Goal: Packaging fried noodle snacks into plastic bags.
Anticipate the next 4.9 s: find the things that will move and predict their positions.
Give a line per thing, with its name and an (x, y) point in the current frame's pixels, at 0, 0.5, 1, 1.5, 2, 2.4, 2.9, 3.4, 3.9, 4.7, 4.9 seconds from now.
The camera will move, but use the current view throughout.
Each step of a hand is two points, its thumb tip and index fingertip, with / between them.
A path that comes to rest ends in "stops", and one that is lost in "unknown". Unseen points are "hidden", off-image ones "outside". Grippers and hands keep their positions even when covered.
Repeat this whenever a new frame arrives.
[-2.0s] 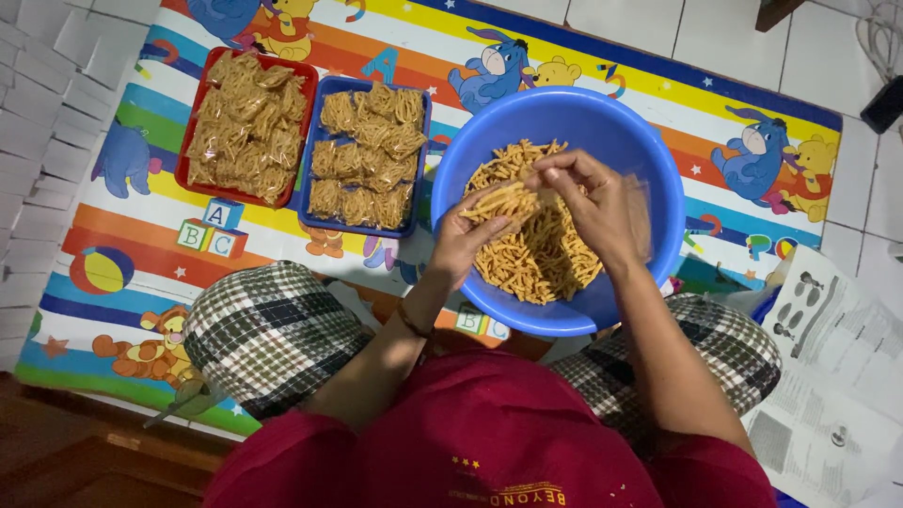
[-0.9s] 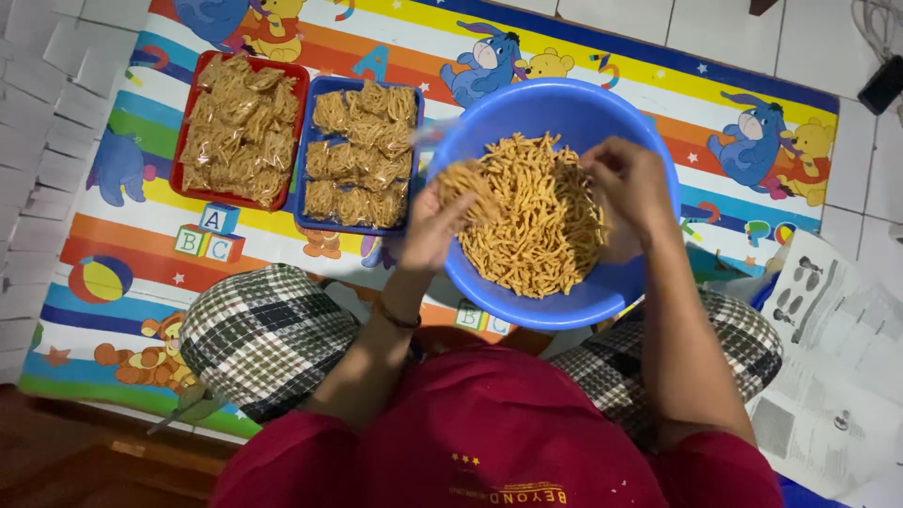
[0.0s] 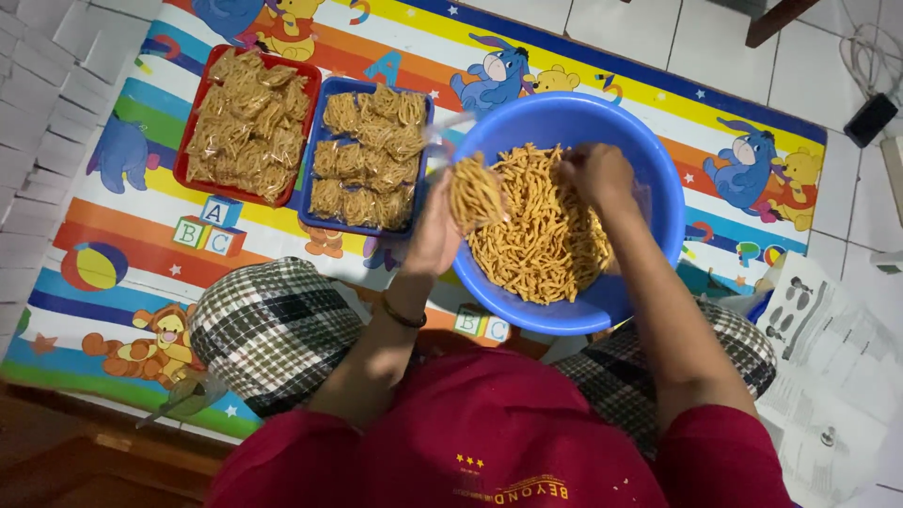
clear bag of fried noodles: (474, 190) (502, 205) (511, 209) (524, 221) (528, 225) (532, 226) stops
fried noodle stick: hidden hidden hidden (589, 157) (594, 156) (553, 185) (532, 203) (543, 202) (543, 185) hidden hidden
left hand: (447, 168)/(479, 156) (465, 178)/(493, 170) (476, 181)/(510, 179) (531, 253)/(526, 205) (535, 260)/(532, 211) (537, 266)/(536, 216) (547, 262)/(542, 203) (543, 262)/(538, 207) (545, 267)/(538, 207) (541, 258)/(551, 222) (540, 258)/(548, 224)
right hand: (562, 168)/(568, 163) (591, 174)/(589, 172) (578, 177)/(577, 170) (596, 163)/(612, 144) (608, 154)/(621, 147) (582, 181)/(582, 169) (545, 199)/(541, 189) (558, 202)/(556, 192) (558, 189)/(570, 168) (544, 212)/(544, 201) (555, 184)/(547, 203)

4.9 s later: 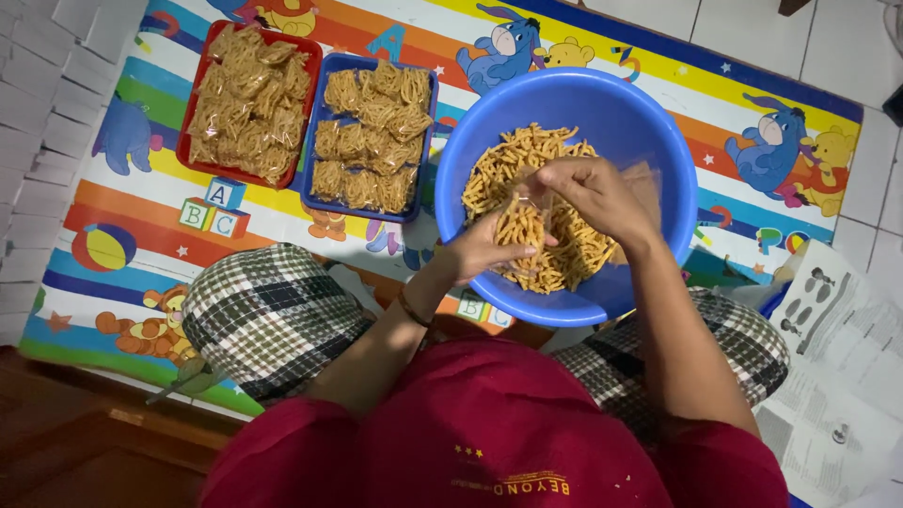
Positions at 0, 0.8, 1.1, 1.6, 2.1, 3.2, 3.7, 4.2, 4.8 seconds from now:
clear bag of fried noodles: (521, 224) (518, 247) (520, 245) (526, 225) (526, 228) (493, 194) (497, 189) (507, 208) (479, 188)
left hand: (529, 250)/(539, 214) (532, 250)/(548, 206) (537, 248)/(551, 202) (485, 179)/(538, 202) (487, 181)/(546, 215) (512, 198)/(509, 192) (504, 203)/(512, 192) (516, 236)/(516, 209) (490, 201)/(489, 172)
right hand: (539, 174)/(533, 194) (511, 223)/(495, 224) (512, 233)/(507, 225) (538, 191)/(527, 178) (538, 194)/(522, 189) (555, 213)/(558, 199) (542, 180)/(551, 173) (596, 145)/(604, 134) (551, 187)/(551, 180)

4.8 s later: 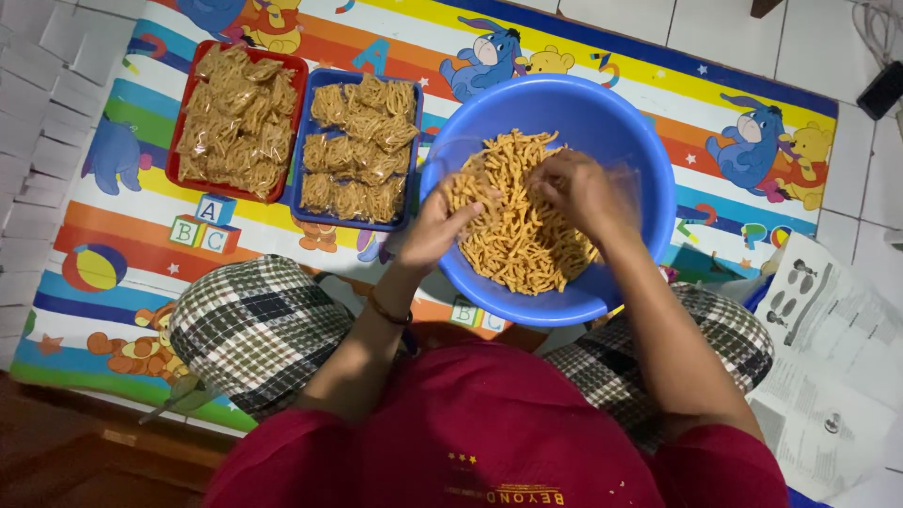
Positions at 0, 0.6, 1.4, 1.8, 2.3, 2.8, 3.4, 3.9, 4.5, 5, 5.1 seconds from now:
clear bag of fried noodles: (468, 192) (450, 180) (468, 187) (507, 222) (515, 243) (497, 325) (491, 357) (492, 327) (490, 329) (490, 339) (492, 343)
left hand: (480, 204)/(478, 176) (465, 182)/(460, 161) (482, 204)/(472, 175) (519, 252)/(515, 213) (527, 272)/(526, 233) (513, 334)/(519, 300) (509, 332)/(520, 317) (506, 287)/(514, 280) (497, 297)/(510, 272) (501, 314)/(511, 281) (507, 321)/(518, 288)
right hand: (540, 189)/(539, 183) (525, 182)/(530, 182) (522, 171)/(516, 160) (541, 174)/(546, 143) (530, 216)/(526, 222) (522, 293)/(522, 299) (504, 345)/(501, 338) (500, 305)/(481, 292) (535, 261)/(529, 245) (505, 280)/(519, 285) (501, 287)/(520, 289)

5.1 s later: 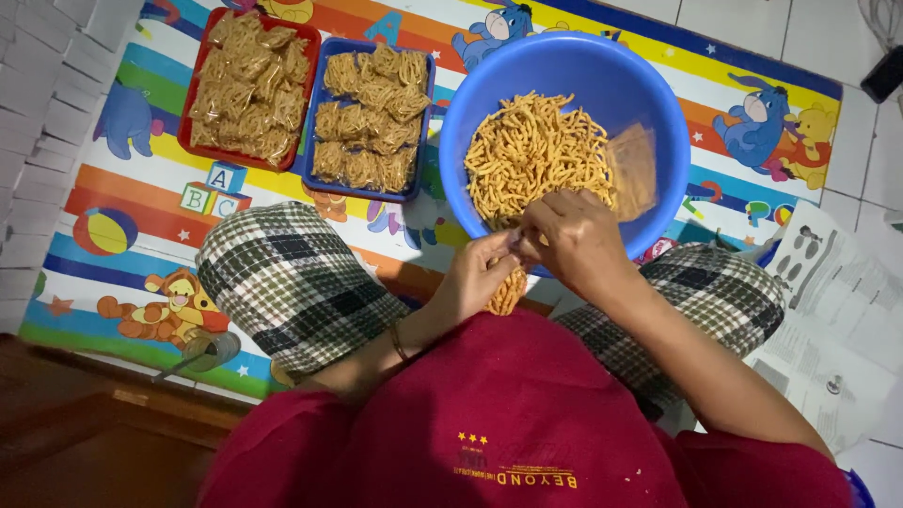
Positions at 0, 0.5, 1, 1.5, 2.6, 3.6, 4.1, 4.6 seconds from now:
clear bag of fried noodles: (505, 286) (512, 291) (525, 284) (534, 286) (512, 290) (500, 251) (422, 186) (187, 142)
left hand: (521, 264)/(533, 232) (525, 268)/(539, 245) (517, 260)/(525, 250) (530, 260)/(527, 254) (496, 263)/(511, 272) (481, 236)/(490, 222) (451, 203)/(436, 181) (201, 168)/(187, 170)
right hand: (516, 230)/(535, 230) (559, 224)/(571, 225) (787, 303)/(780, 299) (607, 273)/(620, 237) (533, 275)/(531, 277) (507, 269)/(494, 230) (491, 241)/(505, 176) (501, 213)/(495, 200)

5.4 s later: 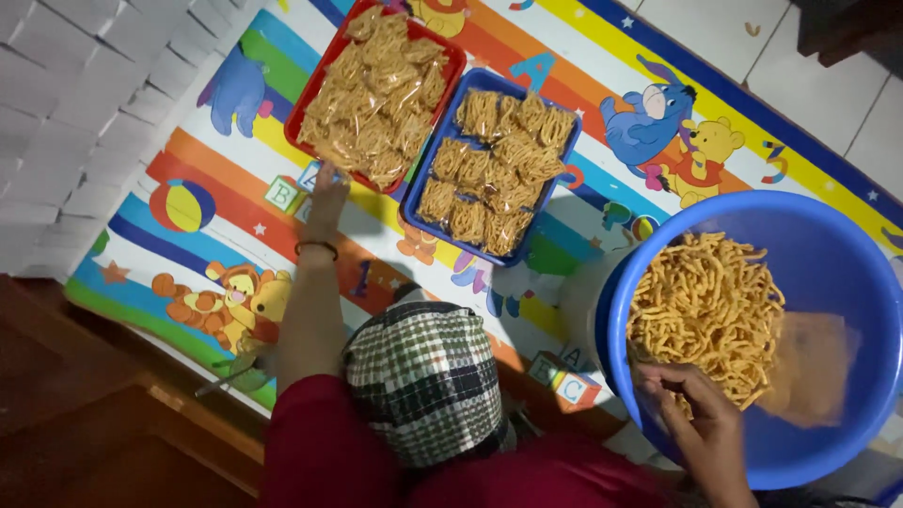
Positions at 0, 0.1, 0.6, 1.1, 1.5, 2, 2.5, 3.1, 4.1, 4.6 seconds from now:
clear bag of fried noodles: (339, 147) (340, 166) stops
empty clear plastic bag: hidden hidden hidden hidden (896, 407) (868, 367) (889, 372) (825, 388) (803, 410) (805, 424)
left hand: (344, 179)/(334, 156) (351, 188)/(337, 161) (357, 192)/(338, 161) (429, 159)/(431, 130) (694, 321)/(738, 276) (774, 415)/(799, 379) (777, 375)/(783, 327) (832, 355)/(824, 337) (845, 398)/(834, 362) (814, 401)/(864, 387)
right hand: (652, 394)/(644, 376) (645, 399)/(637, 380) (663, 482)/(641, 444) outside outside outside outside (865, 359)/(881, 346) (813, 392)/(842, 340) (818, 383)/(841, 347)

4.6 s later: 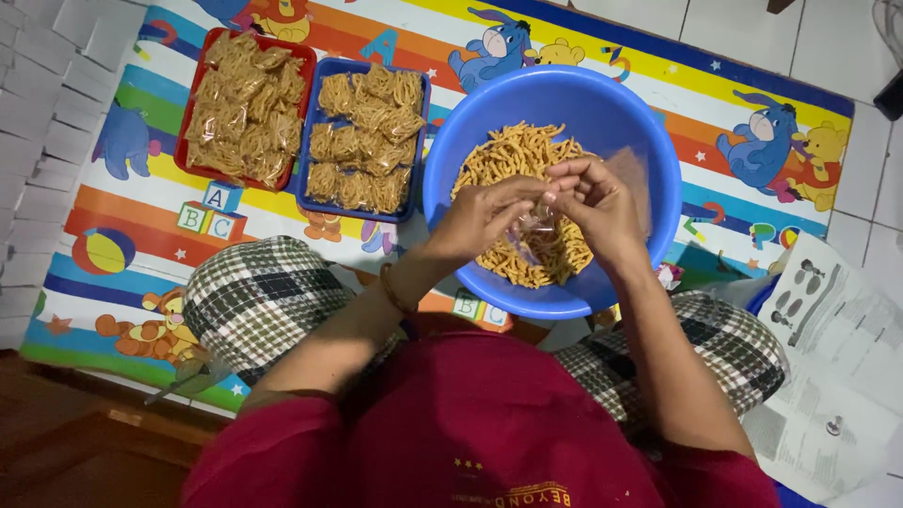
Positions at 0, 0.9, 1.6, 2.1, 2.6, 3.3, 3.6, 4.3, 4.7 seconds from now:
empty clear plastic bag: (535, 230) (539, 240) (519, 227) (481, 152) (500, 180) (494, 199) (509, 213) (525, 219) (525, 225)
handful of fried noodle sticks: hidden hidden hidden hidden hidden hidden hidden (607, 195) (557, 189)
left hand: (526, 207)/(545, 183) (535, 240)/(541, 215) (515, 189)/(512, 181) (458, 157)/(466, 148) (485, 169)/(491, 175) (489, 186)/(488, 180) (494, 197)/(516, 192) (511, 212)/(533, 196) (520, 216)/(531, 192)
right hand: (542, 198)/(551, 167) (541, 193)/(545, 172) (524, 207)/(538, 156) (576, 214)/(579, 210) (550, 264)/(562, 224) (548, 258)/(558, 228) (548, 256)/(557, 230) (584, 228)/(586, 207) (542, 214)/(555, 188)

